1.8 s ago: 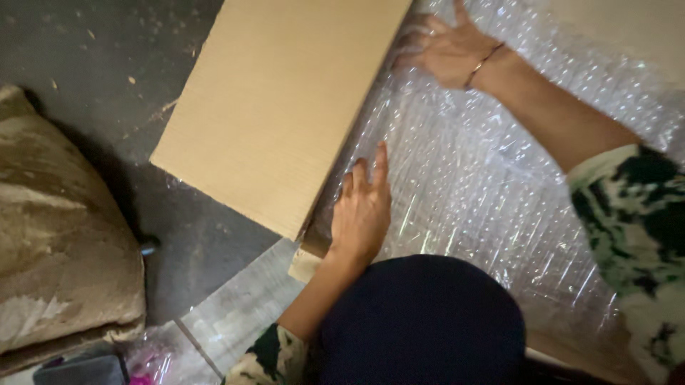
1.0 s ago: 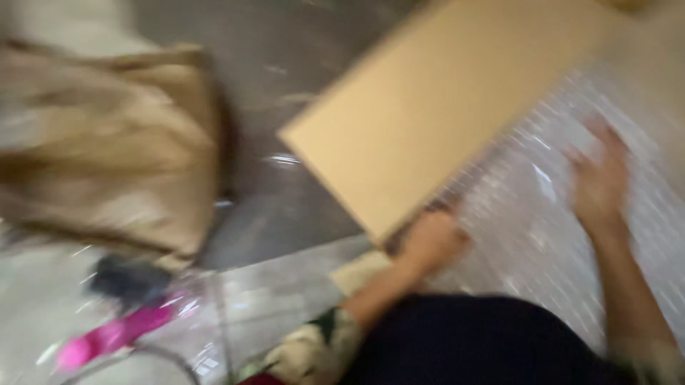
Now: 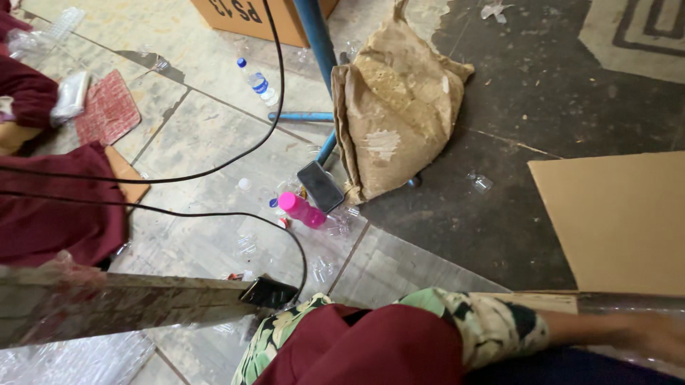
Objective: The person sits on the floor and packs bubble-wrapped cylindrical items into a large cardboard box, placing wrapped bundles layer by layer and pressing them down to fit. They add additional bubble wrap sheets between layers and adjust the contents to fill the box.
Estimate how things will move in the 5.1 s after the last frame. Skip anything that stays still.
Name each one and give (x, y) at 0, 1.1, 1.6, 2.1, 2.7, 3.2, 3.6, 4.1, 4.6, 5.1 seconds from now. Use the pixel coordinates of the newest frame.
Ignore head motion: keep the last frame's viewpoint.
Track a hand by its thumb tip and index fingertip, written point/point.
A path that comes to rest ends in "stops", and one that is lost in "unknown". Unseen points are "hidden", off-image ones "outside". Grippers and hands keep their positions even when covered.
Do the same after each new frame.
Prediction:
plastic-wrapped bundle of clear cylinders: hidden (609, 371) (613, 357) outside outside outside outside outside hidden hidden
plastic-wrapped bundle of clear cylinders: hidden hidden hidden hidden (598, 356) (617, 364) outside outside outside outside
left hand: outside/(684, 356) (590, 317)/(639, 291) (607, 331)/(617, 327) outside (572, 315)/(582, 288) (594, 335)/(589, 310) (681, 327)/(664, 339) outside outside (658, 344)/(631, 315)
right hand: (664, 339)/(681, 334) outside outside outside outside outside outside outside outside outside

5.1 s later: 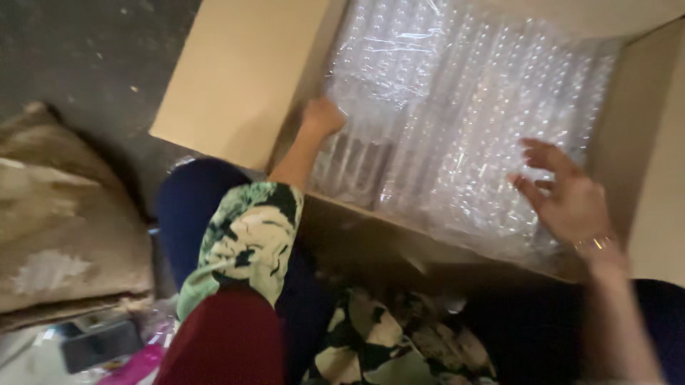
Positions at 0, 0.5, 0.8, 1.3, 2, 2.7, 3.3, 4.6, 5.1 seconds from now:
plastic-wrapped bundle of clear cylinders: (359, 150) (354, 148) (361, 149) (360, 158) (340, 166) (332, 166) (371, 153) (379, 119) (367, 128)
left hand: (353, 109)/(334, 110) (339, 134)/(330, 149) (332, 134)/(333, 148) (326, 148)/(321, 155) (305, 167)/(309, 173) (300, 176)/(301, 180) (351, 168)/(347, 164) (420, 177)/(393, 169) (380, 160)/(378, 159)
right hand: (517, 184)/(531, 150) (501, 234)/(495, 193) (519, 225)/(507, 183) (513, 236)/(502, 195) (528, 306)/(505, 261) (523, 339)/(497, 298) (484, 213)/(466, 183) (345, 164)/(344, 162) (373, 118)/(372, 110)

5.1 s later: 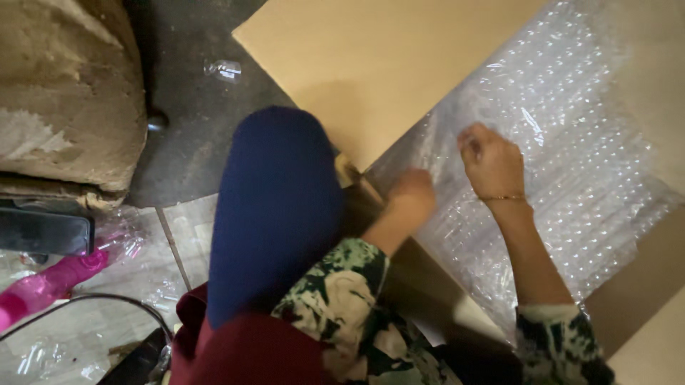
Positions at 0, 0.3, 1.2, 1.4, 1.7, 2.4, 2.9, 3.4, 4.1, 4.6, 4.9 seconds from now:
plastic-wrapped bundle of clear cylinders: (567, 230) (567, 230) (567, 230) (567, 230) (567, 230) (567, 230) (567, 230) (567, 230) (567, 230) (552, 264) (541, 260)
plastic-wrapped bundle of clear cylinders: (444, 155) (437, 155) (436, 163) (435, 161) (439, 159) (420, 163) (435, 152) (415, 167) (415, 162) stops
left hand: (430, 186)/(426, 181) (413, 164)/(408, 161) (387, 153)/(384, 132) (382, 154)/(382, 123) (380, 154)/(375, 141) (353, 133)/(345, 135) (369, 128)/(364, 126) (386, 140)/(402, 115) (404, 164)/(415, 149) (410, 184)/(405, 172) (433, 184)/(415, 176)
right hand: (456, 149)/(458, 139) (397, 195)/(408, 161) (377, 161)/(398, 130) (373, 158)/(393, 127) (342, 165)/(397, 104) (356, 142)/(376, 124) (383, 134)/(381, 129) (465, 87)/(455, 67) (570, 301)/(573, 277) (515, 270)/(561, 274) (535, 265)/(542, 276)

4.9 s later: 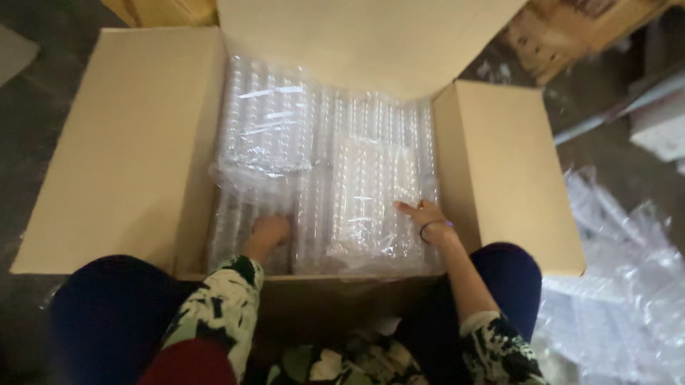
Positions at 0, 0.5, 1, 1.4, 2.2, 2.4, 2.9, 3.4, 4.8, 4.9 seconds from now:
plastic-wrapped bundle of clear cylinders: hidden (379, 195) (379, 195) (379, 195) (379, 195) (379, 195) (379, 195) (379, 195) (260, 214) (260, 214)
plastic-wrapped bundle of clear cylinders: (372, 201) (297, 221) (262, 222) (267, 222) (264, 219) (263, 213) (271, 217) (264, 213) hidden hidden
left hand: (297, 219)/(281, 225) (260, 199)/(268, 200) (237, 210)/(221, 210) (235, 206)/(217, 186) (229, 232)/(215, 201) (228, 240)/(216, 202) (231, 196)/(221, 197) (226, 207)/(226, 203) (227, 231)/(209, 233) (224, 231)/(210, 232)
right hand: (399, 203)/(420, 205) (336, 204)/(331, 202) (284, 211)/(281, 216) (271, 205)/(294, 210) (278, 242)/(271, 228) (249, 271)/(229, 249) (215, 281)/(199, 275) (249, 249)/(235, 234) (271, 210)/(291, 212) (269, 216)/(295, 211)

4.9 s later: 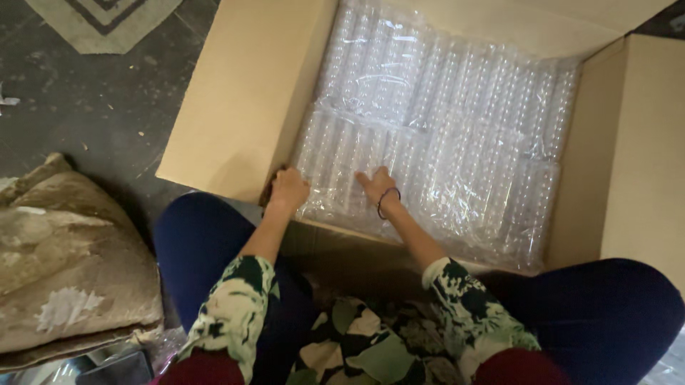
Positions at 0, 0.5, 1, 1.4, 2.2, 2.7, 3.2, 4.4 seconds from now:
plastic-wrapped bundle of clear cylinders: (473, 180) (473, 180) (473, 180) (473, 180) (473, 180) (445, 171) (348, 165) (346, 163)
left hand: (310, 179)/(298, 177) (299, 163)/(296, 156) (309, 132)/(314, 114) (317, 129)/(316, 117) (368, 172)/(360, 155) (434, 166)/(431, 162) (311, 170)/(297, 157) (317, 162)/(303, 144)
right hand: (351, 172)/(378, 172) (305, 210)/(288, 201) (293, 203)/(281, 199) (284, 200)/(271, 188) (438, 173)/(448, 139) (468, 167)/(483, 156) (367, 163)/(393, 155) (355, 174)/(384, 157)

